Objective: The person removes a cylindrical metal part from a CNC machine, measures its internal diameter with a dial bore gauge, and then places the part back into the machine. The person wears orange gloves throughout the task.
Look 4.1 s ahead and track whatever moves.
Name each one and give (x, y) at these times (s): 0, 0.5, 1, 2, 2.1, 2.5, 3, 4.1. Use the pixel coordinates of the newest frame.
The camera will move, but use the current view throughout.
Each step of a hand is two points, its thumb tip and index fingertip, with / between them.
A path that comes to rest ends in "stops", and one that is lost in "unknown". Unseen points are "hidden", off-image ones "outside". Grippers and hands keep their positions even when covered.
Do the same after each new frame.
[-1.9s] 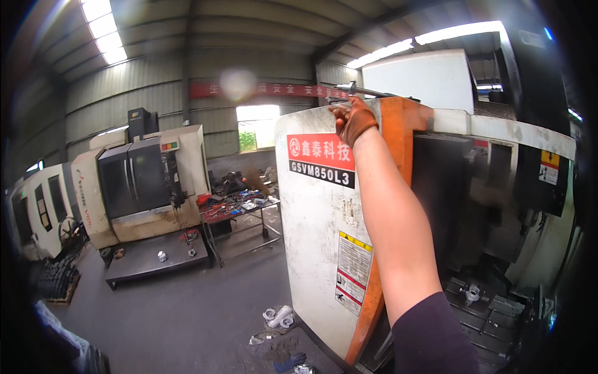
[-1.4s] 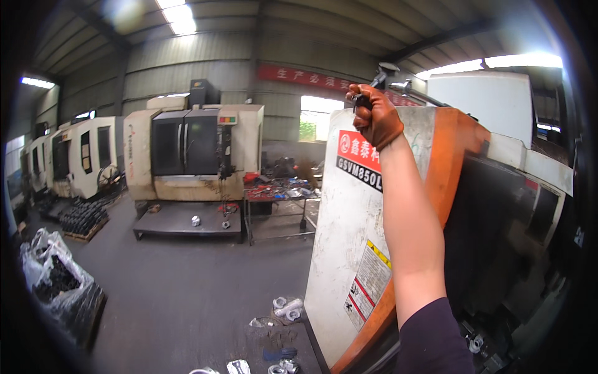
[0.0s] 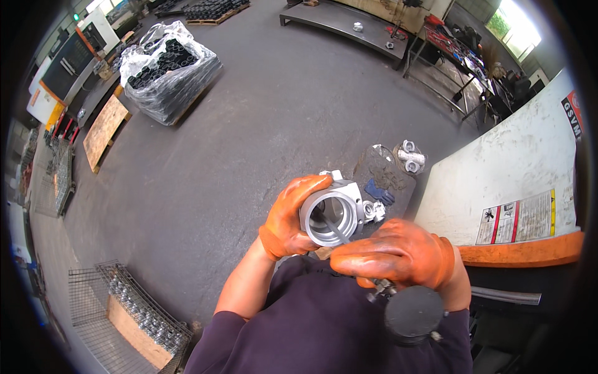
small dial bore gauge with black handle: (363, 262) (390, 269) (421, 216) (443, 178) (443, 178) (444, 178) (446, 182) (447, 187)
cylindrical silver metal part: (331, 214) (356, 222) (378, 218) (405, 218) (405, 218) (406, 218) (407, 221) (405, 225)
left hand: (336, 232)/(329, 180) (360, 241)/(356, 187) (384, 239)/(389, 193) (410, 240)/(410, 206) (411, 239)/(410, 206) (412, 240)/(412, 208) (412, 244)/(412, 206) (409, 249)/(411, 214)
right hand: (369, 278)/(344, 264) (393, 280)/(376, 263) (418, 231)/(415, 201) (440, 194)/(430, 187) (440, 196)/(431, 188) (440, 195)/(431, 188) (442, 200)/(433, 192) (437, 220)/(437, 196)

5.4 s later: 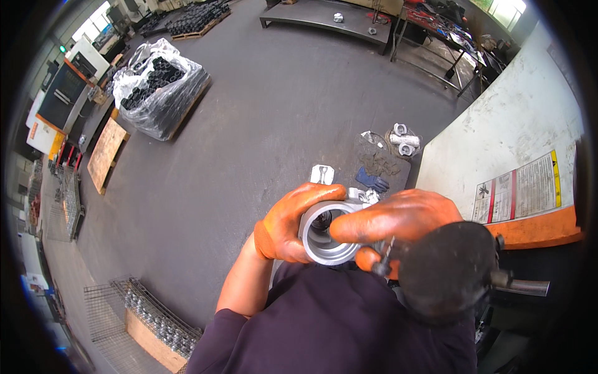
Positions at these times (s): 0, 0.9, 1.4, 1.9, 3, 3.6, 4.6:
small dial bore gauge with black handle: (374, 243) (327, 238) (334, 192) (339, 188) (339, 185) (339, 191) (348, 252)
cylindrical silver metal part: (331, 232) (313, 251) (319, 232) (320, 235) (317, 235) (316, 237) (311, 223)
left hand: (332, 252)/(341, 188) (305, 270)/(352, 193) (284, 217)/(325, 176) (286, 220)/(331, 196) (278, 221)/(329, 188) (282, 221)/(330, 187) (303, 253)/(300, 182)
right hand: (368, 249)/(358, 230) (332, 251)/(317, 232) (322, 210)/(315, 187) (329, 202)/(320, 176) (324, 204)/(317, 174) (323, 210)/(315, 182) (332, 270)/(322, 231)

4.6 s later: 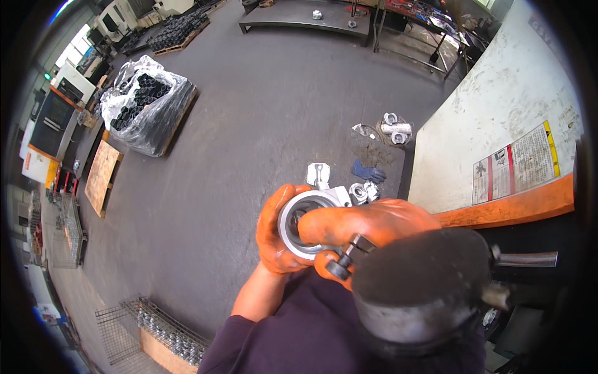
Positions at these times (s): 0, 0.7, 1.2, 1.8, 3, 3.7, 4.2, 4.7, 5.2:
small dial bore gauge with black handle: (350, 248) (328, 173) (334, 176) (332, 176) (319, 187) hidden hidden hidden hidden
cylindrical silver metal part: (311, 223) (314, 216) (318, 215) (317, 214) (300, 213) hidden hidden hidden hidden
left hand: (306, 253)/(295, 183) (319, 243)/(306, 180) (325, 241)/(309, 180) (323, 240)/(309, 178) (309, 242)/(295, 188) (309, 216)/(295, 175) (323, 180)/(306, 142) (338, 164)/(318, 129) (352, 157)/(333, 122)
right hand: (337, 267)/(321, 230) (318, 186)/(312, 169) (325, 190)/(318, 170) (323, 189)/(317, 171) (307, 212)/(309, 194) unknown

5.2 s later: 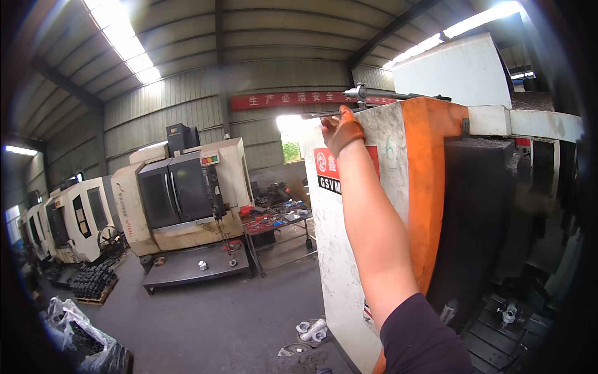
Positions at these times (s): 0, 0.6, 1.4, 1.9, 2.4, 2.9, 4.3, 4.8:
large dial bore gauge with grey handle: (394, 95) (383, 93) outside outside outside outside outside outside
right hand: (341, 106)/(333, 110) (367, 86)/(355, 86) outside outside outside outside outside outside

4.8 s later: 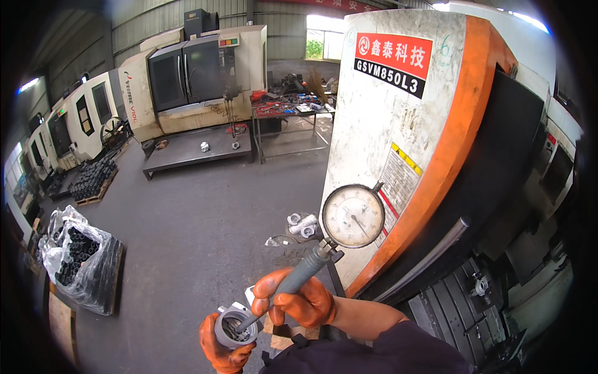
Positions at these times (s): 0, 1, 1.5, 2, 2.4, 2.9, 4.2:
large dial bore gauge with grey handle: (289, 285) (291, 284) (285, 287) (289, 289) (288, 326) (298, 333) (277, 301)
cylindrical silver metal part: (236, 327) (234, 327) (233, 328) (247, 341) (238, 339) (235, 341) (249, 333)
left hand: (258, 346)/(208, 319) (256, 345)/(205, 319) (255, 342)/(211, 318) (235, 359)/(239, 316) (224, 360)/(232, 313) (222, 362)/(226, 312) (228, 345)/(243, 311)
right hand: (281, 298)/(261, 289) (277, 298)/(259, 288) (280, 295)/(259, 286) (318, 269)/(279, 264) (313, 341)/(296, 320) (307, 363)/(303, 340) (272, 318)/(251, 309)

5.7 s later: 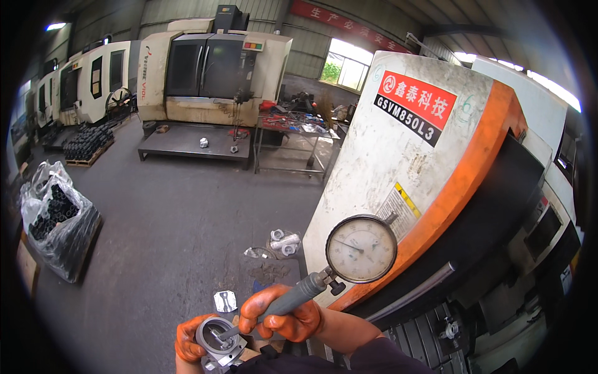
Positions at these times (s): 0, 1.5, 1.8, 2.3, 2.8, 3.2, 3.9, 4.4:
large dial bore gauge with grey handle: (278, 307) (263, 334) (251, 332) (243, 321) (243, 317) (246, 313) (268, 302) (268, 299)
right hand: (269, 320)/(248, 311) (278, 361)/(264, 338) (269, 364)/(253, 336) (256, 351)/(246, 323) (259, 337)/(241, 319) (257, 334)/(246, 316) (257, 318)/(239, 308) (259, 313)/(238, 303)

